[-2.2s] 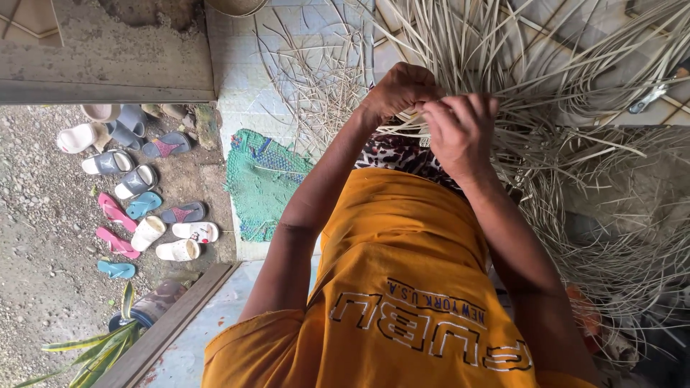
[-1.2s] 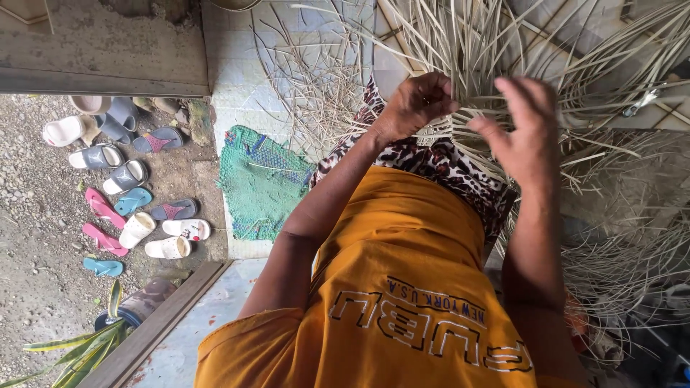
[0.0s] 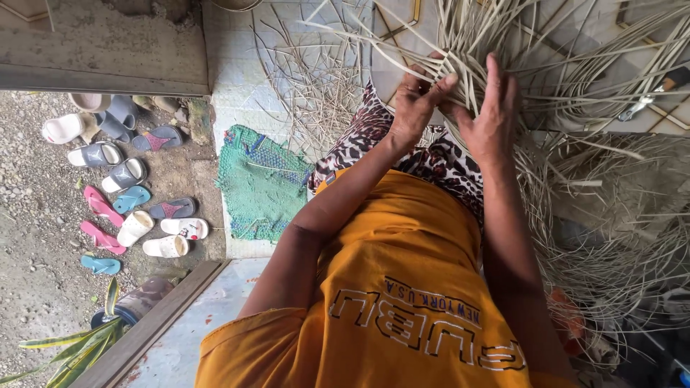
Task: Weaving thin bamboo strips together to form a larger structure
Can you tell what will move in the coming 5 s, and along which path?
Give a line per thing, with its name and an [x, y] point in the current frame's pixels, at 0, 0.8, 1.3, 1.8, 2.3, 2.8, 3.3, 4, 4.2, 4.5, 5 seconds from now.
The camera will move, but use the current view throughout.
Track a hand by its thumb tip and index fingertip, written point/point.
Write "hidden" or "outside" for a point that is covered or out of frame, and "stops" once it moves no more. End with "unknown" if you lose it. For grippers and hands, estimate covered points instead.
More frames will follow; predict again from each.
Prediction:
single thin bamboo strip: hidden hidden hidden hidden [618, 80] [640, 68] [613, 78] [547, 98] [557, 98] [463, 111] [377, 90]
left hand: [454, 83]/[445, 56] [434, 23]/[433, 35] [450, 28]/[443, 21] [425, 69]/[415, 105] [510, 114]/[491, 122] [537, 71]/[569, 33] [569, 102]/[599, 103] [410, 136]/[406, 144] [339, 135]/[340, 139] [387, 148]/[401, 138] [317, 121]/[321, 129]
right hand: [452, 103]/[492, 57] [531, 123]/[534, 121] [610, 93]/[611, 92] [665, 81]/[669, 74] [623, 80]/[626, 81] [642, 89]/[640, 81] [618, 100]/[617, 89] [662, 92]/[656, 78] outside [532, 104]/[526, 104] [439, 70]/[438, 76]

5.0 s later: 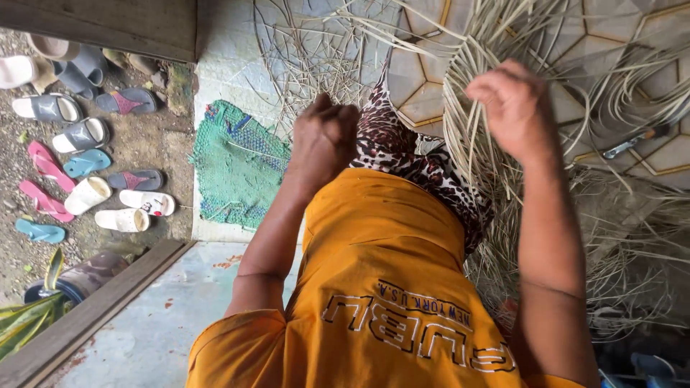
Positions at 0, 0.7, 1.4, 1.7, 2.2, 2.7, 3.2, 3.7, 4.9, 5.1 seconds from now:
partly woven bamboo strip piece: [469, 70] [465, 71] [474, 72] [460, 72] [465, 79] [465, 77] [459, 80] [465, 79] [467, 72] [470, 81]
single thin bamboo strip: [415, 95] [445, 66] hidden hidden hidden hidden hidden hidden hidden hidden
left hand: [352, 116]/[354, 125] [438, 80]/[439, 77] [447, 76]/[445, 72] [431, 70]/[437, 70] [435, 85]/[439, 85] [438, 87]/[442, 86] [436, 84]/[440, 83] [439, 84]/[443, 82] stops
right hand: [475, 87]/[472, 92] [461, 51]/[459, 48] [472, 45]/[475, 45] [463, 53]/[468, 51] [513, 32]/[507, 32] [477, 71]/[467, 55] [453, 61]/[442, 66] [463, 64]/[451, 66] [456, 64]/[452, 65] [465, 68]/[455, 71]

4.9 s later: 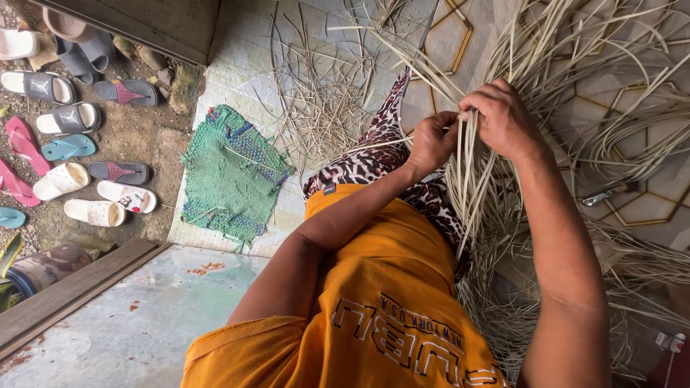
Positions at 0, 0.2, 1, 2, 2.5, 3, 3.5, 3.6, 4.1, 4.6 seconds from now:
left hand: [459, 123]/[464, 125] [457, 124]/[462, 126] [463, 129]/[468, 131] [460, 123]/[462, 130] [466, 123]/[469, 131] [467, 125]/[469, 127] [470, 129]/[473, 126] [465, 128]/[472, 124] [465, 127]/[470, 122] [469, 131]/[478, 127]
right hand: [470, 112]/[467, 112] [477, 117]/[469, 117] [478, 115]/[463, 106] [486, 120]/[474, 126] [488, 122]/[476, 116] [482, 117]/[473, 115] [482, 116]/[474, 113] [485, 117]/[477, 117] [487, 116]/[478, 116] [483, 113]/[476, 107]

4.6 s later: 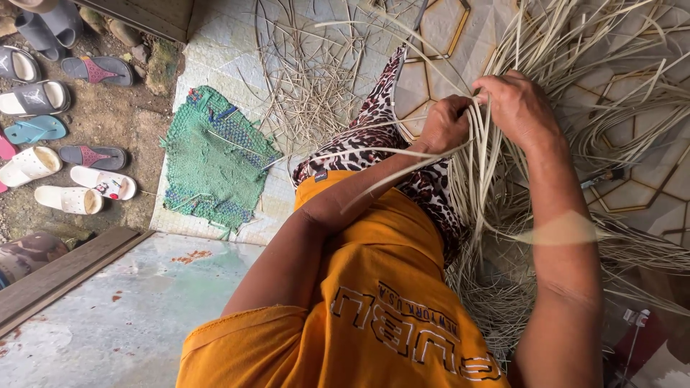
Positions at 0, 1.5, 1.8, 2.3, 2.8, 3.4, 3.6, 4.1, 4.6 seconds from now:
right hand: [485, 95]/[478, 89] [485, 90]/[490, 104] [488, 89]/[484, 89] [483, 96]/[482, 95] [485, 120]/[487, 119] [492, 119]/[495, 114] [494, 121]/[494, 116] [491, 91]/[483, 89] [481, 118]/[487, 119]

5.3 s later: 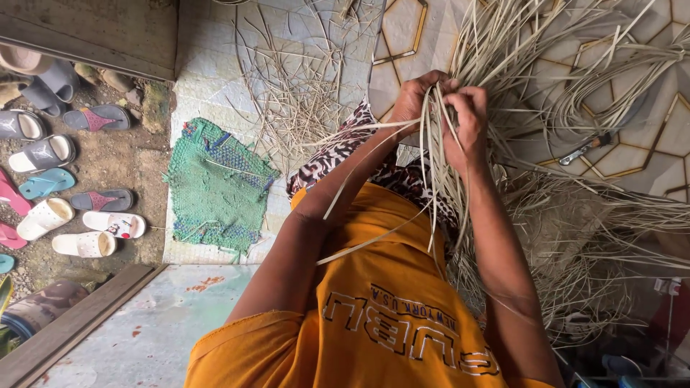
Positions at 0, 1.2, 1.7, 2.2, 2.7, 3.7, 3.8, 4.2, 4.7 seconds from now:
partly woven bamboo strip piece: [442, 97] [464, 115] [454, 111] [447, 111] [448, 110] [448, 102] stops
left hand: [456, 94]/[455, 88] [351, 6]/[362, 41] [444, 102]/[434, 118] [442, 40]/[440, 45] [436, 100]/[433, 111] [436, 81]/[433, 78] [442, 79]/[440, 77] [524, 153]/[541, 156] [483, 136]/[493, 128]
right hand: [439, 110]/[442, 105] [586, 193]/[640, 196] [412, 153]/[460, 119] [412, 155]/[449, 126] [430, 154]/[456, 125] [582, 133]/[584, 128] [584, 134]/[584, 131] [543, 168]/[538, 166] [606, 171]/[618, 159]

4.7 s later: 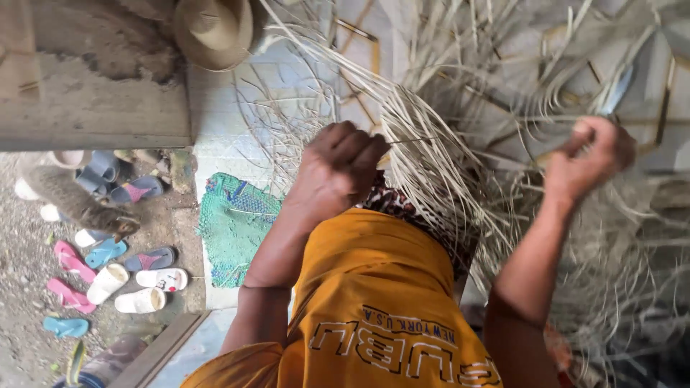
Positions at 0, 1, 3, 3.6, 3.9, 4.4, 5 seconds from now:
partly woven bamboo strip piece: [410, 116] [410, 116] [410, 116] [399, 92] stops
single thin bamboo strip: [474, 129] [416, 213] hidden hidden hidden hidden hidden
left hand: [379, 152]/[385, 143] [154, 100]/[162, 94] [308, 91]/[305, 93] [370, 101]/[371, 100] [374, 102]/[377, 101] stops
right hand: [578, 138]/[582, 124] outside/[670, 181] [598, 76]/[610, 54] [395, 80]/[390, 68] [396, 82]/[381, 75] [405, 79]/[390, 74] [392, 81]/[377, 82]

